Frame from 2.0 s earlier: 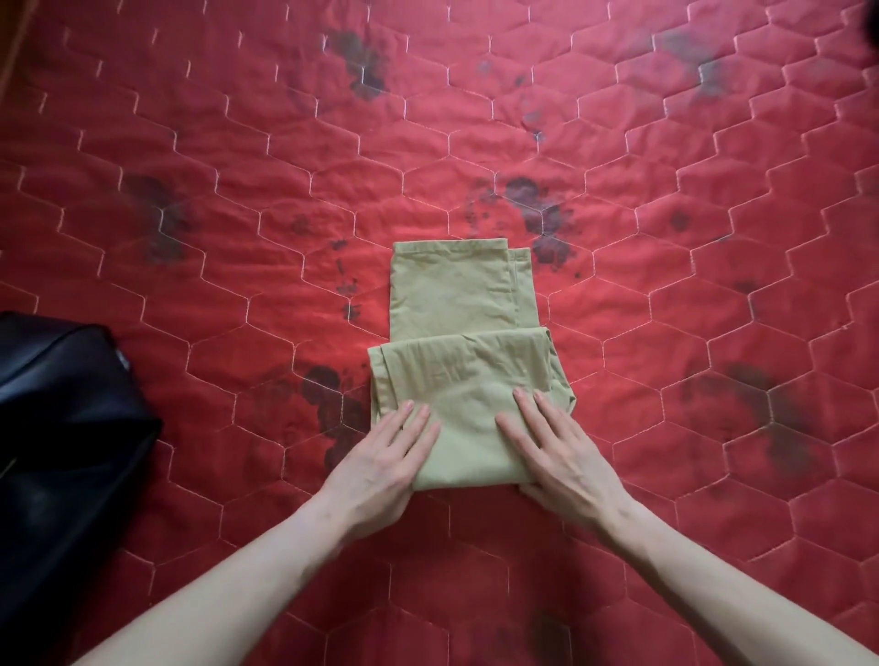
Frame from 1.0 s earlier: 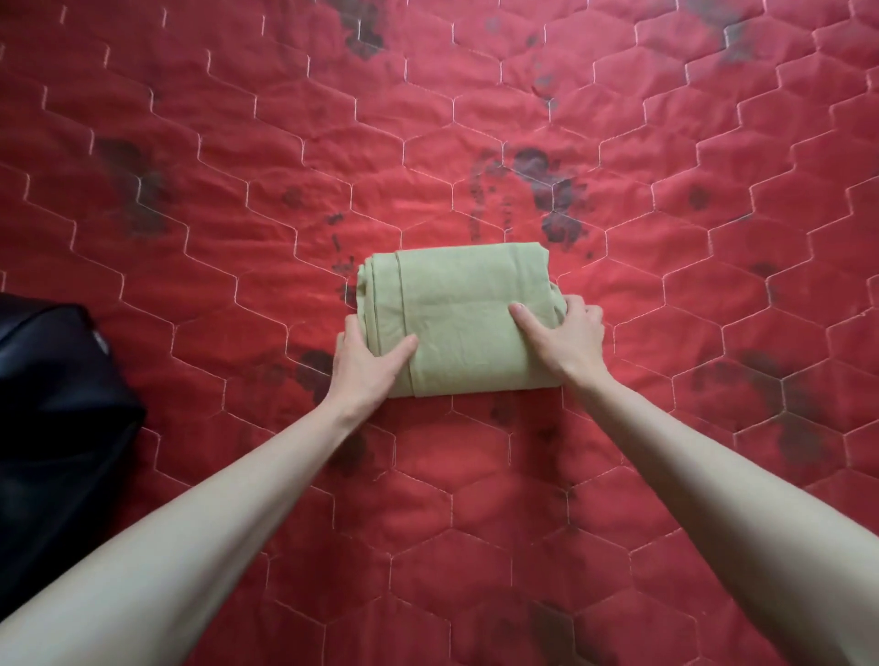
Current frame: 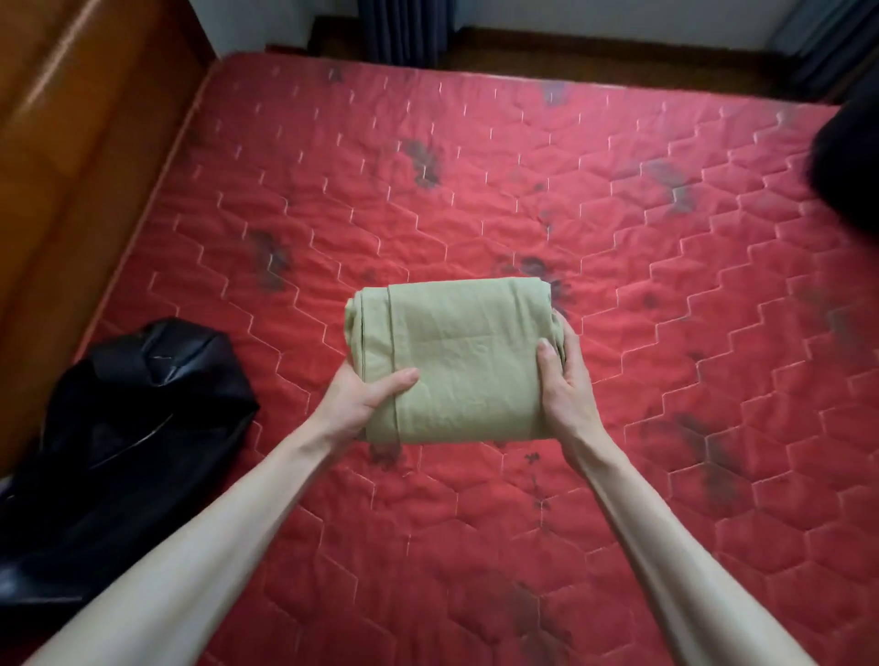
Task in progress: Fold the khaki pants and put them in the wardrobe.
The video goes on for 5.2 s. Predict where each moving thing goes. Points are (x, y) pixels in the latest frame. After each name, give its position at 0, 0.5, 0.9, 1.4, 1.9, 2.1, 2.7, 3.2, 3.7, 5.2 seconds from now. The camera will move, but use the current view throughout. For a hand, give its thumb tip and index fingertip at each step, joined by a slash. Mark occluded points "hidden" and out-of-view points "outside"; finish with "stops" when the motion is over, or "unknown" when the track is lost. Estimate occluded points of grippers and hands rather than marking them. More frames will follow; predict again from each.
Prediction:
khaki pants: (456, 360) (321, 457) hidden hidden hidden hidden hidden hidden hidden hidden
left hand: (414, 380)/(409, 363) (171, 600)/(104, 465) unknown
right hand: (544, 343)/(553, 311) (571, 292)/(518, 286) unknown

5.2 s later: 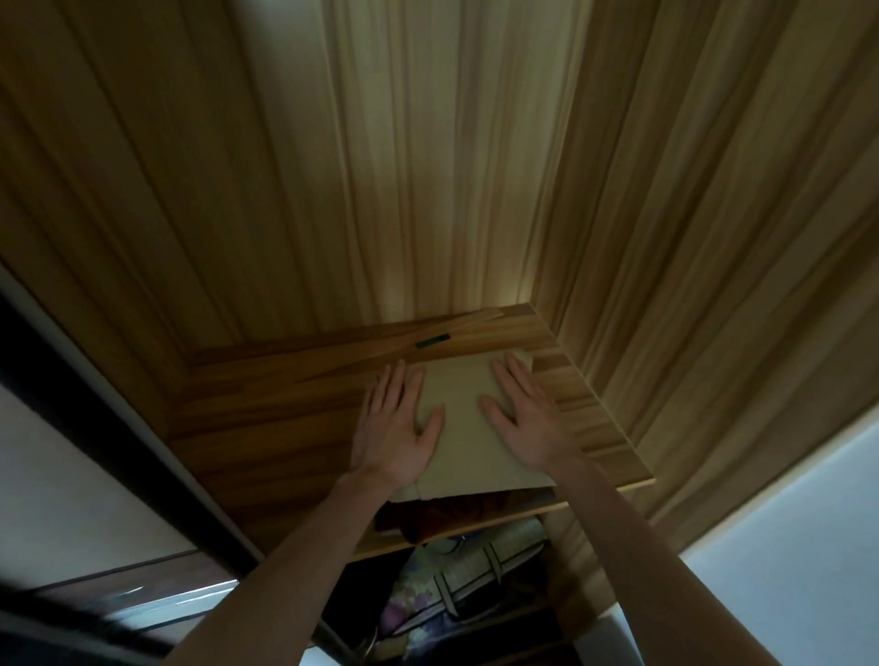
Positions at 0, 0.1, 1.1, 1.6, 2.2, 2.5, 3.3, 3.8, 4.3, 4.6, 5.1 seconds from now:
white and brown sliding wardrobe door: (69, 494) (69, 494) (69, 494) (132, 320) (154, 337) (187, 353) (252, 344) (264, 344) (286, 350) (290, 349) (325, 331)
left hand: (439, 404)/(417, 362) (440, 402)/(417, 361) (283, 551)/(273, 438) (61, 617)/outside (234, 564)/(160, 418) (346, 546)/(318, 396) (311, 577)/(286, 446) (398, 529)/(375, 390) (493, 508)/(498, 372) (517, 501)/(517, 359) (285, 465)/(226, 346)
right hand: (480, 398)/(495, 358) (481, 397)/(496, 357) (371, 479)/(425, 384) outside (201, 543)/(295, 401) (313, 554)/(402, 419) (384, 575)/(456, 444) (465, 546)/(534, 439) (541, 531)/(604, 432) (545, 515)/(603, 423) (354, 472)/(418, 359)

